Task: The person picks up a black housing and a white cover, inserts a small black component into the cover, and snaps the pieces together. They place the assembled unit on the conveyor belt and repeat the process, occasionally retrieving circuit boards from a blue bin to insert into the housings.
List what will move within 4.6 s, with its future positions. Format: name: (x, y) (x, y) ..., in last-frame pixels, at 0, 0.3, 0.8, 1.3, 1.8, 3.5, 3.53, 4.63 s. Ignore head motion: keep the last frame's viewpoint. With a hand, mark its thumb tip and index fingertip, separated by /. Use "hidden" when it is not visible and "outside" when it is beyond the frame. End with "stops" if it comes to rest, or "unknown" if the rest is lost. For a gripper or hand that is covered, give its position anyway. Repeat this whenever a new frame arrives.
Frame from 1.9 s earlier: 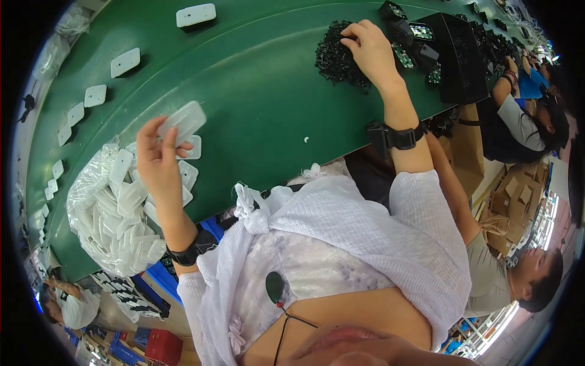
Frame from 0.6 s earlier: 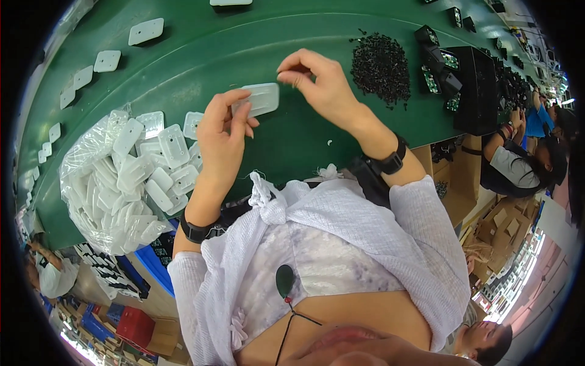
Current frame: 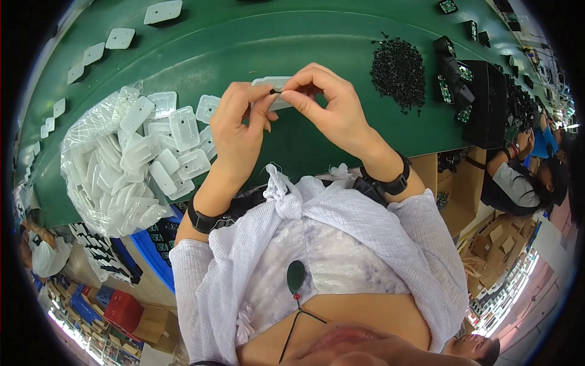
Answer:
white plastic cover: (274, 91) (277, 84) (277, 89) (298, 93) (262, 89) hidden hidden outside
black housing: (444, 47) (444, 47) (444, 47) (444, 47) (443, 48) (296, 87) (296, 85) hidden
small black pin: (274, 91) (275, 91) (274, 96) (280, 96) (257, 85) hidden hidden hidden
left hand: (269, 97)/(270, 90) (272, 99)/(268, 84) (269, 101)/(268, 99) (272, 98)/(277, 90) (249, 69)/(244, 65) (273, 103)/(282, 77) (275, 98)/(282, 72) (209, 110)/(196, 86)
right hand: (287, 97)/(289, 92) (289, 95)/(293, 92) (285, 97)/(294, 89) (287, 100)/(298, 88) (444, 51)/(442, 42) (306, 93)/(294, 68) (306, 90)/(295, 65) outside

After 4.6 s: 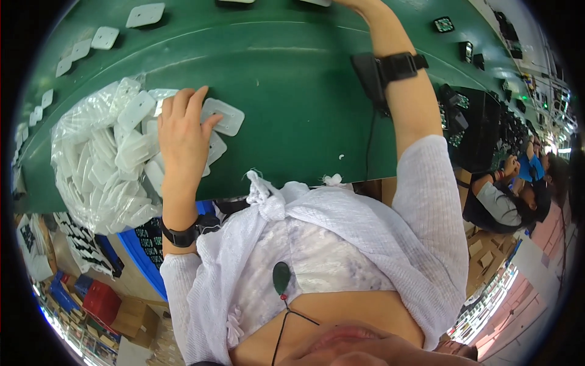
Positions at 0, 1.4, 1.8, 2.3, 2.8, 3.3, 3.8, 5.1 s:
white plastic cover: (315, 2) hidden (217, 9) stops
white plastic cover: (222, 117) (296, 110) (295, 103) (284, 107) (291, 97) (294, 106) (290, 102) (289, 104)
black housing: hidden (446, 91) (446, 91) (446, 91) (446, 91) (446, 91) (446, 91) (341, 66)
small black pin: hidden hidden (303, 90) (290, 101) (284, 103) (289, 110) (277, 101) (292, 101)
left hand: (210, 113)/(201, 87) (287, 106)/(293, 99) (292, 102)/(292, 90) (281, 101)/(284, 99) (282, 109)/(281, 100) (283, 111)/(279, 111) (257, 92)/(264, 89) (269, 116)/(282, 85)
right hand: outside (362, 69)/(363, 65) (311, 91)/(310, 75) (301, 105)/(304, 94) (293, 111)/(298, 107) (300, 108)/(313, 96) (304, 101)/(313, 81) (345, 74)/(346, 54)

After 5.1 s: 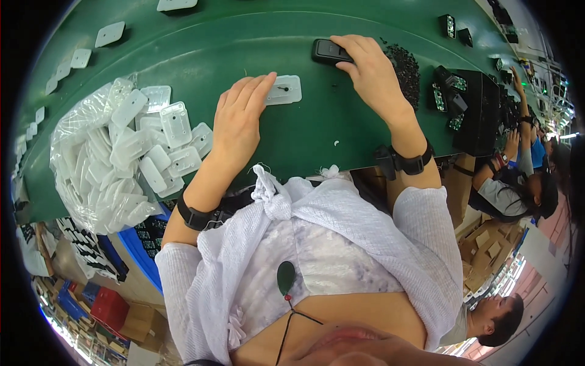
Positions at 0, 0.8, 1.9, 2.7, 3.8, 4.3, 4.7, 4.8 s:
white plastic cover: (279, 90) hidden (295, 21) hidden outside stops
white plastic cover: hidden hidden hidden (188, 98) (269, 94) (251, 86) (262, 89) (263, 91)
black housing: (333, 52) (278, 93) (287, 6) hidden hidden hidden hidden hidden
small black pin: hidden hidden hidden hidden (278, 96) (256, 95) (255, 99) (257, 102)
left hand: (262, 106)/(273, 73) (253, 112)/(268, 83) (207, 99)/(184, 84) (180, 106)/(170, 105) (268, 101)/(268, 91) (250, 104)/(247, 93) (254, 105)/(256, 99) (255, 106)/(256, 100)
right hand: (337, 59)/(336, 39) (292, 102)/(279, 81) (296, 14)/outside (334, 71)/(347, 59) (287, 98)/(286, 93) (270, 96)/(272, 92) (268, 99)/(272, 98) (267, 102)/(274, 102)

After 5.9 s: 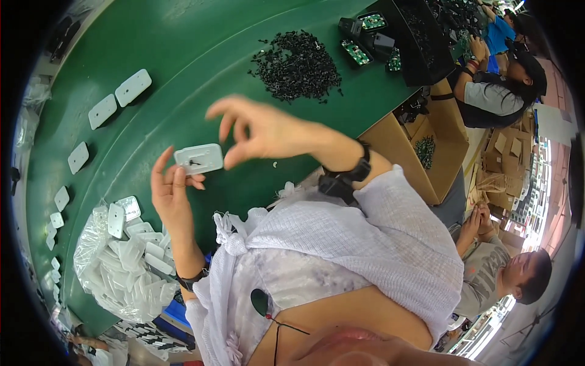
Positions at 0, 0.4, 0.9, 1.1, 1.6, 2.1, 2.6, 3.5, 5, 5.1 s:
white plastic cover: (198, 159) (177, 164) (176, 157) (192, 157) (190, 163) hidden hidden (189, 159) (206, 172) (206, 172)
black housing: (350, 27) (342, 21) (225, 121) (232, 127) (196, 151) (188, 166) (189, 164) (176, 160) (224, 120) (222, 121)
small black pin: (194, 163) (172, 161) (175, 152) (196, 153) hidden hidden hidden hidden (209, 168) (209, 168)
left hand: (179, 167)/(173, 150) (158, 160)/(156, 152) (190, 163)/(165, 155) (195, 171)/(186, 152) (182, 179)/(171, 154) (182, 189)/(180, 162) (191, 191)/(184, 162) (184, 163)/(179, 158) (216, 185)/(181, 161) (215, 186)/(182, 161)
right hand: (228, 155)/(219, 112) (335, 17)/(337, 0) (241, 124)/(235, 112) (260, 120)/(228, 123) (220, 146)/(195, 136) (212, 161)/(187, 158) (214, 156)/(187, 157) (178, 145)/(172, 142) (236, 122)/(223, 113) (234, 127)/(221, 120)

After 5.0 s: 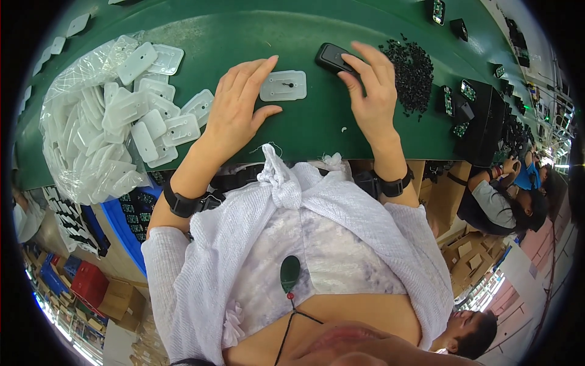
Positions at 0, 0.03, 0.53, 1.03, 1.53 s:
left hand: (273, 106)/(275, 57) (273, 106)/(275, 58) (268, 104)/(275, 75) (268, 104)/(275, 77) (273, 104)/(283, 66)
right hand: (344, 71)/(345, 55) (341, 73)/(340, 58) (294, 89)/(295, 84) (306, 90)/(301, 82) (337, 74)/(348, 47)

